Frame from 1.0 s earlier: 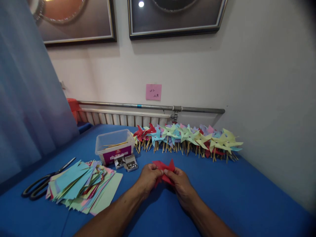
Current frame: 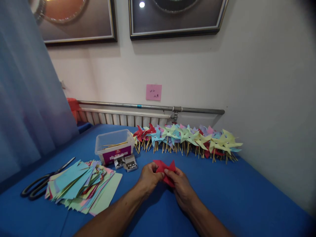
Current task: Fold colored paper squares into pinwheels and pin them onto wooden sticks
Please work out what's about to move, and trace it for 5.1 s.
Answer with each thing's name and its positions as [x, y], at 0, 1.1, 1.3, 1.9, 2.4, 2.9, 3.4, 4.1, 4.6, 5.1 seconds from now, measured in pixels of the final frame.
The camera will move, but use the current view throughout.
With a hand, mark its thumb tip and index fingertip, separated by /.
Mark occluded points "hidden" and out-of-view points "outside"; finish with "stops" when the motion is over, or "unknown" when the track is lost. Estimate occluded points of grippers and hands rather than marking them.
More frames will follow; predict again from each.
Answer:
red paper pinwheel: [166, 170] [166, 170] [169, 167] [170, 168] [170, 168] [171, 167] [171, 167] [171, 166] [171, 168] [168, 168]
left hand: [168, 174]/[163, 171] [165, 171]/[160, 169] [140, 159]/[142, 159] [131, 166]/[131, 167] [131, 159]/[131, 163] [151, 177]/[148, 181] [148, 180]/[152, 184] [148, 175]/[149, 179] [161, 172]/[162, 173] [163, 170]/[163, 174]
right hand: [164, 169]/[163, 167] [162, 169]/[162, 168] [168, 166]/[170, 168] [170, 166]/[170, 168] [170, 166]/[171, 168] [169, 165]/[171, 166] [170, 164]/[171, 166] [170, 165]/[172, 166] [168, 165]/[167, 164] [165, 168]/[164, 165]

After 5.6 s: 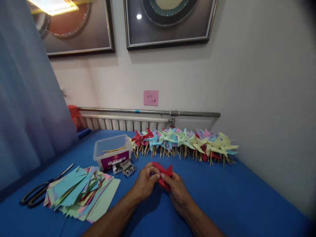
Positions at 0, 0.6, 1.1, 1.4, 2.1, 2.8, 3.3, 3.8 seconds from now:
left hand: [159, 174]/[158, 178] [157, 174]/[157, 178] [157, 174]/[157, 178] [157, 174]/[157, 178] [160, 172]/[155, 173] [161, 176]/[158, 177] [162, 175]/[159, 177] [152, 160]/[153, 170]

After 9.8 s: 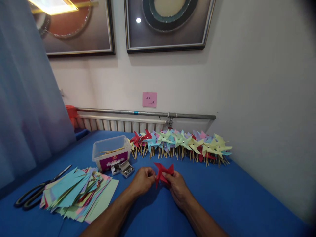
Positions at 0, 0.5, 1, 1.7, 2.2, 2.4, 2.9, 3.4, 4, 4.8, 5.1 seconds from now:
red paper pinwheel: [163, 173] [164, 173] [164, 172] [164, 172] [164, 172] [164, 172] [165, 171] [170, 164] [164, 156] stops
thin wooden stick: hidden hidden hidden hidden hidden hidden hidden [159, 177] [159, 166] stops
right hand: [161, 172]/[162, 171] [161, 171]/[162, 170] [161, 170]/[162, 170] [161, 170]/[163, 168] [161, 170]/[164, 169] [161, 170]/[163, 169] [162, 169]/[164, 167] [169, 163]/[171, 164] [171, 162]/[170, 167] [171, 163]/[170, 164] [178, 160]/[177, 154]

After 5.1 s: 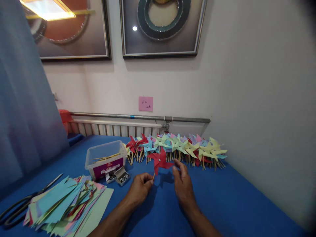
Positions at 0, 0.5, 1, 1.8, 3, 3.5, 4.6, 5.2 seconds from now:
right hand: [175, 165]/[173, 159] [164, 170]/[162, 173] [172, 167]/[169, 161] [168, 166]/[169, 162] [170, 167]/[167, 165] [166, 169]/[162, 172] [156, 179]/[155, 183] [155, 180]/[155, 183]

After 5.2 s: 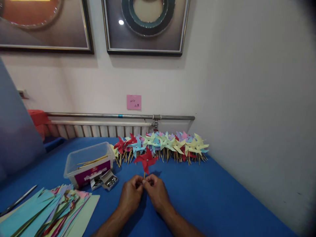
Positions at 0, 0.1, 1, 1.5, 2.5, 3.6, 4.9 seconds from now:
red paper pinwheel: [147, 160] [146, 160] [159, 144] [159, 146] stops
thin wooden stick: [145, 174] [144, 175] [160, 153] hidden hidden hidden hidden
left hand: [143, 183]/[145, 184] [143, 183]/[145, 184] [144, 191]/[146, 191] [145, 191]/[146, 192] [145, 192]/[148, 193] [143, 190]/[145, 194] unknown
right hand: [144, 180]/[143, 183] [144, 180]/[143, 183] [158, 156]/[157, 158] [158, 156]/[158, 158] [159, 158]/[159, 161] [140, 190]/[142, 201] [145, 188]/[150, 200]

